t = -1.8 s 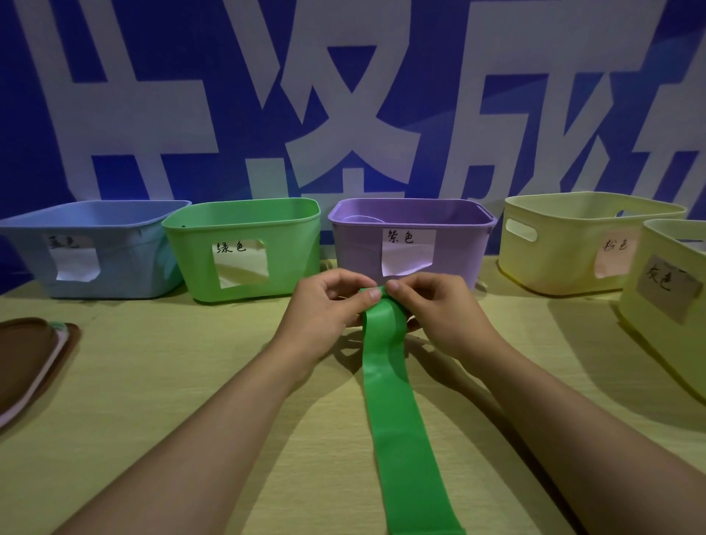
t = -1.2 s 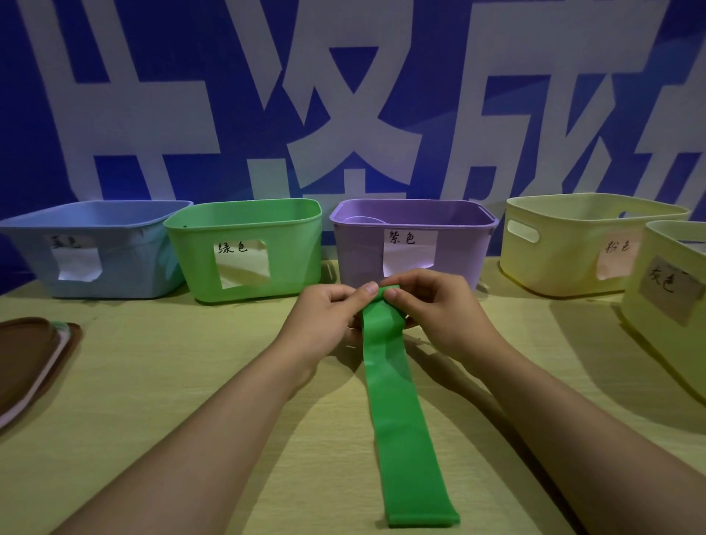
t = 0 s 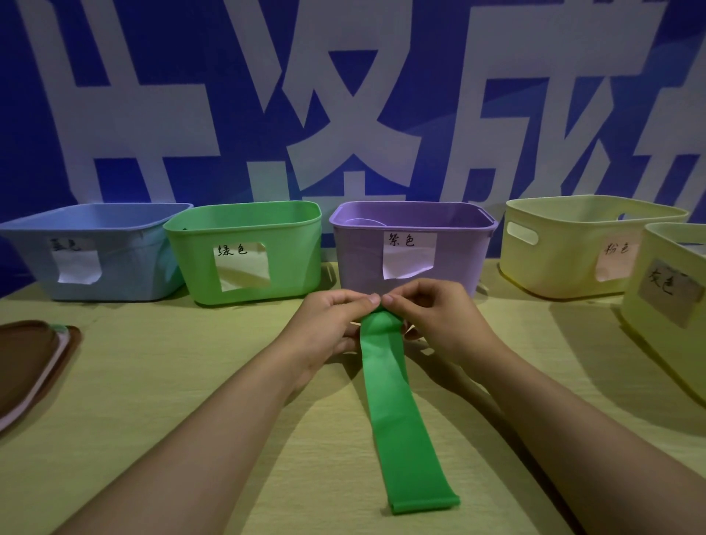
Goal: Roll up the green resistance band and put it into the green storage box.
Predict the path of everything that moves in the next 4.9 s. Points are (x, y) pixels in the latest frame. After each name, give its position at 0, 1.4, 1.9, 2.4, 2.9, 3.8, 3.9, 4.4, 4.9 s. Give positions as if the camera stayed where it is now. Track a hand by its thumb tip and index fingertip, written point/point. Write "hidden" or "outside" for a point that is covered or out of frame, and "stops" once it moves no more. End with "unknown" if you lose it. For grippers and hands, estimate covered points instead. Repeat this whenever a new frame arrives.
green resistance band: (397, 413) (395, 396) (392, 398) (392, 396) (391, 393) (394, 384) (393, 383) (388, 376) (388, 373)
left hand: (380, 301)/(384, 303) (376, 305)/(380, 303) (374, 311)/(376, 303) (376, 316)/(377, 305) (376, 318)/(376, 302) (377, 301)/(384, 313) (377, 302)/(382, 312) (378, 312)/(380, 305) (378, 325)/(378, 308)
right hand: (387, 298)/(385, 301) (385, 309)/(384, 296) (386, 303)/(379, 301) (385, 308)/(381, 298) (387, 290)/(389, 325) (385, 303)/(381, 307) (385, 302)/(379, 307) (388, 282)/(386, 330) (383, 302)/(392, 331)

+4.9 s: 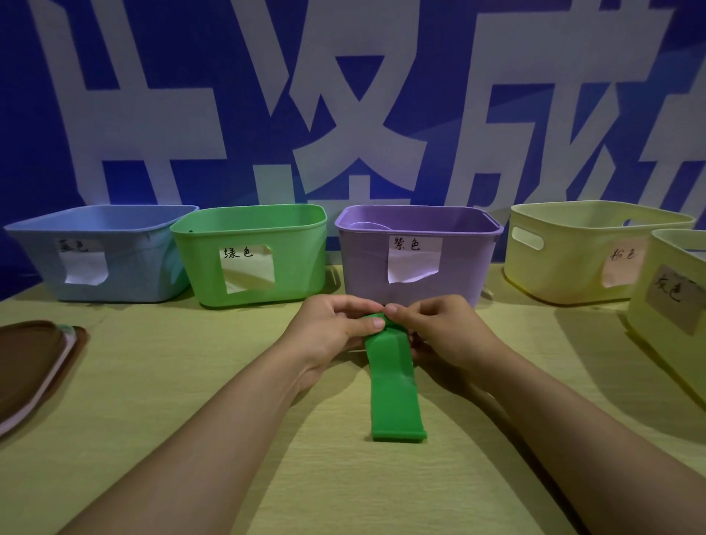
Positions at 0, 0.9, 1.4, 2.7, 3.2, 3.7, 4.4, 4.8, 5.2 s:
green resistance band: (393, 377) (394, 373) (391, 367) (381, 353) (389, 352) (393, 340) (385, 344) (393, 339) (397, 332)
left hand: (383, 329)/(383, 312) (385, 302)/(385, 317) (392, 316)/(386, 309) (389, 301)/(385, 314) (392, 314)/(385, 311) (395, 312)/(390, 311) (384, 298)/(388, 314) (393, 309)/(391, 318) (394, 317)/(390, 311)
right hand: (388, 306)/(397, 335) (386, 311)/(382, 313) (392, 289)/(387, 329) (386, 302)/(380, 317) (391, 293)/(388, 328) (394, 300)/(391, 323) (386, 304)/(382, 317) (391, 288)/(389, 330) (390, 299)/(387, 325)

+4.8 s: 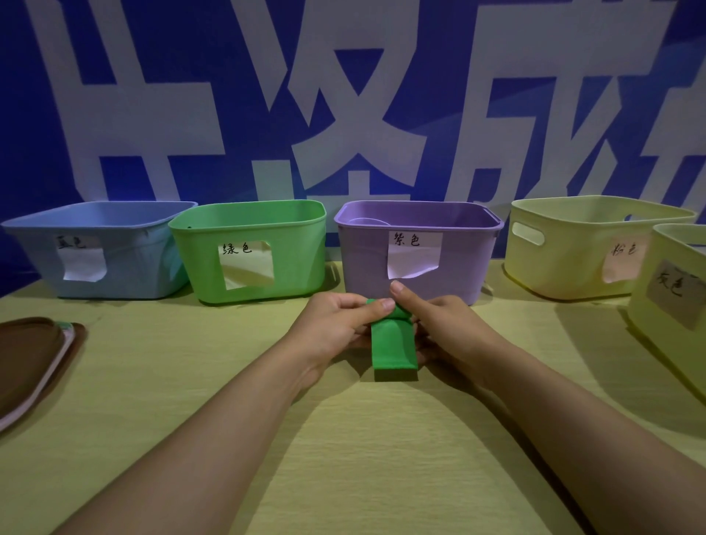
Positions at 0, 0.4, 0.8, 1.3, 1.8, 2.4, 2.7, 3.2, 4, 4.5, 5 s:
green resistance band: (393, 335) (397, 328) (395, 325) (390, 317) (397, 319) (382, 311) (381, 315) (392, 314) (377, 297) (358, 268) (310, 199)
left hand: (393, 305)/(391, 314) (394, 313)/(390, 307) (394, 292)/(398, 312) (387, 295)/(389, 311) (396, 311)/(390, 311) (382, 290)/(387, 314) (382, 298)/(388, 308) (388, 314)/(385, 308) (373, 282)/(364, 282) (362, 273)/(359, 274) (309, 200)/(299, 198)
right hand: (391, 284)/(389, 326) (389, 295)/(387, 321) (395, 300)/(388, 313) (386, 296)/(376, 311) (391, 291)/(388, 322) (387, 302)/(388, 312) (385, 300)/(381, 314) (390, 298)/(385, 317) (388, 303)/(379, 302) (385, 294)/(379, 300) (356, 304)/(366, 290)

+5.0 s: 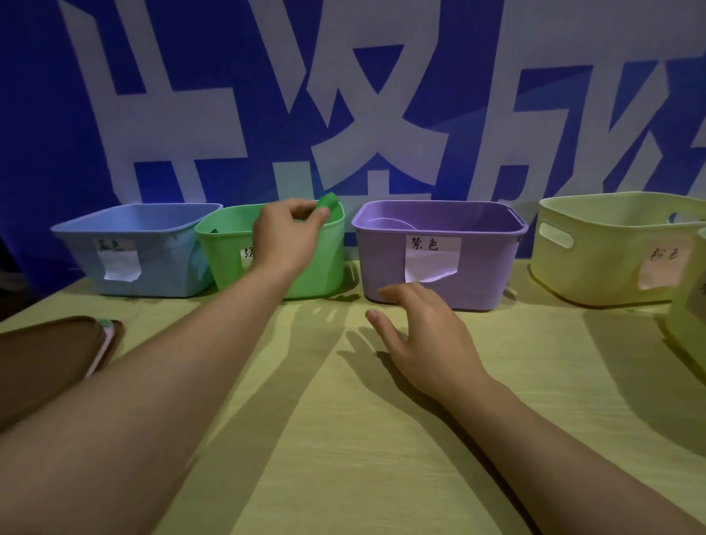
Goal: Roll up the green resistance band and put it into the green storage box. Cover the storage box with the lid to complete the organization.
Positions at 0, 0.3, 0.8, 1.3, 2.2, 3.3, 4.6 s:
brown lid: (40, 362) (40, 362) (40, 362) (40, 362) (83, 306) (694, 209) outside
left hand: (325, 206)/(317, 202) (316, 215)/(309, 213) (316, 204)/(306, 207) (105, 254)/(111, 268) outside outside/(612, 162) outside/(705, 249)
right hand: (370, 311)/(381, 295) (355, 275)/(364, 260) (345, 257)/(353, 244) (163, 302)/(189, 283) (24, 349)/(78, 301) outside outside

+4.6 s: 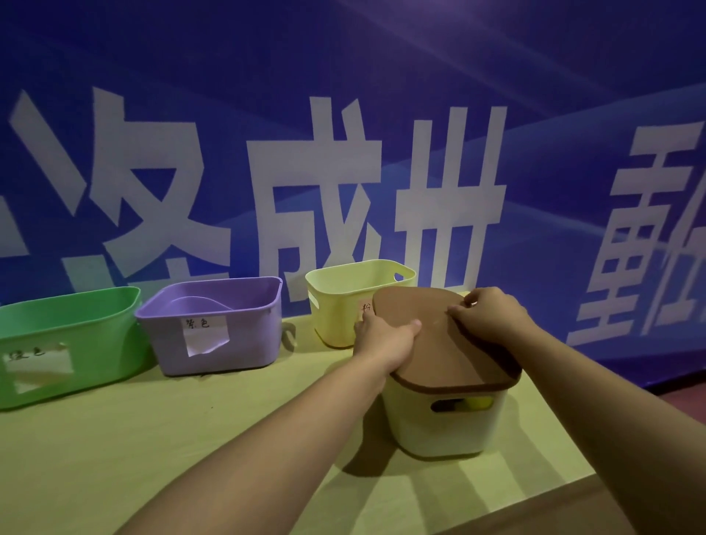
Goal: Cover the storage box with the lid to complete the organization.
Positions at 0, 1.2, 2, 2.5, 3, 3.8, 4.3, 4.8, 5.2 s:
brown lid: (443, 339) (436, 341) (435, 337) (412, 319) stops
brown lid: outside outside outside outside outside outside (6, 336) (250, 282) (326, 255)
left hand: (414, 316)/(370, 307) (387, 300)/(382, 293) (428, 321)/(397, 302) (258, 321)/(245, 303) outside outside outside (175, 255)/(166, 262) (278, 249)/(259, 252)
right hand: (449, 303)/(462, 307) (437, 300)/(446, 295) (435, 311)/(445, 302) (263, 297)/(278, 279) outside outside (29, 266)/(46, 290) (298, 205)/(298, 239) (374, 235)/(381, 241)

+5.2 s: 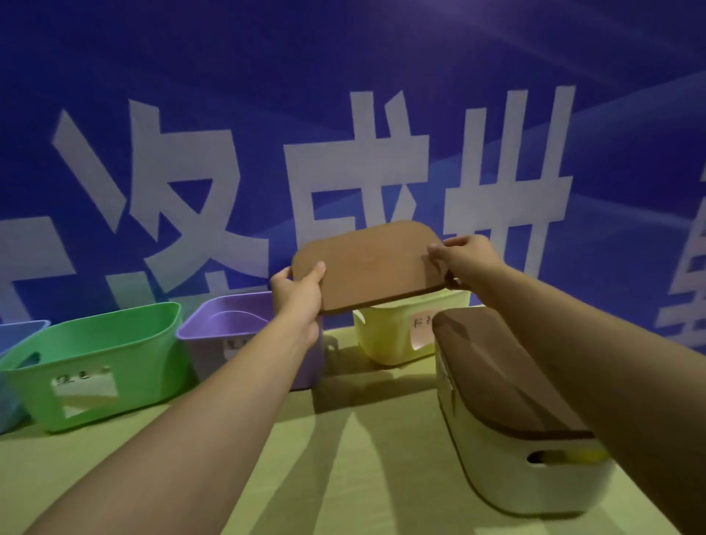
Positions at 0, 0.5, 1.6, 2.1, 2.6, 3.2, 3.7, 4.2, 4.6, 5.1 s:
brown lid: (373, 266) (405, 271) (405, 292) (404, 295) (393, 297) (386, 295) stops
pink lid: outside outside outside outside outside outside outside outside outside (121, 381)
left hand: (322, 262)/(301, 266) (366, 277)/(343, 272) (367, 287)/(360, 270) (382, 285)/(365, 279) (371, 289)/(365, 288) (261, 297)/(252, 283) outside outside outside outside
right hand: (431, 244)/(439, 250) (443, 261)/(457, 264) (432, 272)/(438, 261) (412, 278)/(417, 270) (403, 282)/(413, 275) (290, 291)/(299, 273) outside outside outside (103, 301)/(126, 325)

